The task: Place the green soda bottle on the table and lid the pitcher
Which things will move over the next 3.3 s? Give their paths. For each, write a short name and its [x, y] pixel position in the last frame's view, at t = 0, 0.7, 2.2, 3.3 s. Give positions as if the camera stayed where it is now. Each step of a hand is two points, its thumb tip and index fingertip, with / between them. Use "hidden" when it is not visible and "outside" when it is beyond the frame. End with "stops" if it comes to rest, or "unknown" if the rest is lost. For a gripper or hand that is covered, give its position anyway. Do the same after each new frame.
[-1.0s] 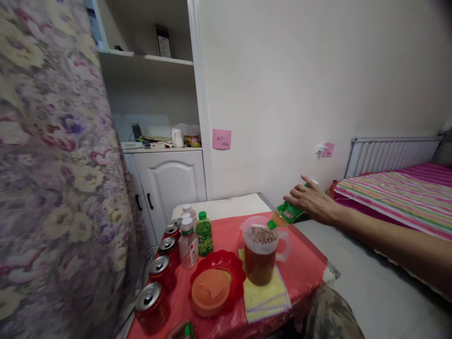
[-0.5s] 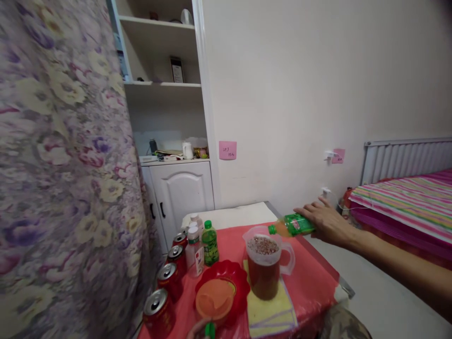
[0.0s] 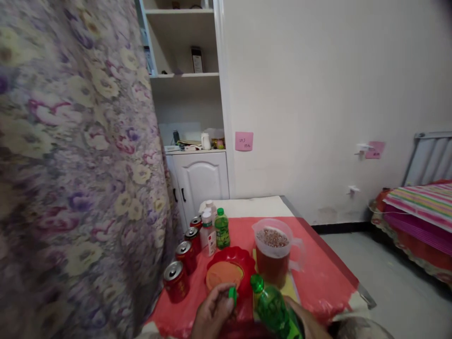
green soda bottle: [274, 309] [259, 333] [258, 334] hidden
green bottle cap: [232, 295] [239, 308] [238, 304] [240, 301]
left hand: [232, 295]/[235, 288] [246, 309]/[241, 312] [241, 311]/[241, 289] [242, 308]/[244, 292]
right hand: outside/[267, 296] outside/[259, 321] [256, 333]/[250, 318] unknown

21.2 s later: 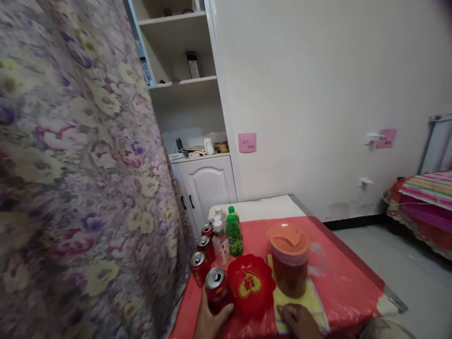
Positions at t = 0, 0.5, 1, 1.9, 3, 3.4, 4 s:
orange pitcher lid: [288, 239] [288, 239] [288, 239] hidden [276, 245] [269, 256] [264, 261]
clear plastic pitcher: [290, 264] [290, 264] [290, 264] hidden [280, 267] [278, 278] [275, 283]
red drink can: [218, 289] [235, 255] [238, 259] [243, 264] [242, 265] [247, 269] [248, 272]
left hand: [229, 300]/[212, 278] [241, 264]/[231, 244] [243, 264]/[232, 247] [245, 274]/[237, 254] [248, 277]/[240, 252] [252, 287]/[245, 256] [251, 292]/[246, 259]

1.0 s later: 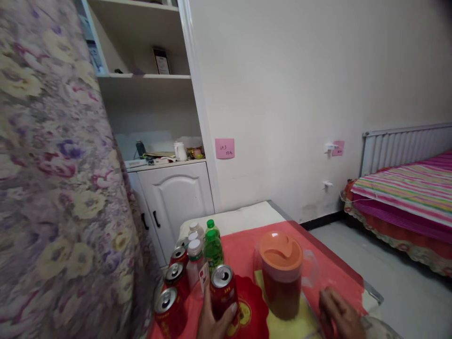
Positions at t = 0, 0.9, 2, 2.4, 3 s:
orange pitcher lid: [280, 250] hidden [271, 264] [267, 282] [262, 291]
clear plastic pitcher: [282, 280] hidden [276, 292] [279, 310] [278, 318]
red drink can: [223, 291] [228, 295] [229, 297] [236, 303] [238, 307]
left hand: [230, 298]/[214, 275] [233, 310]/[220, 282] [238, 314]/[224, 280] [244, 328]/[232, 284] [244, 336]/[234, 289]

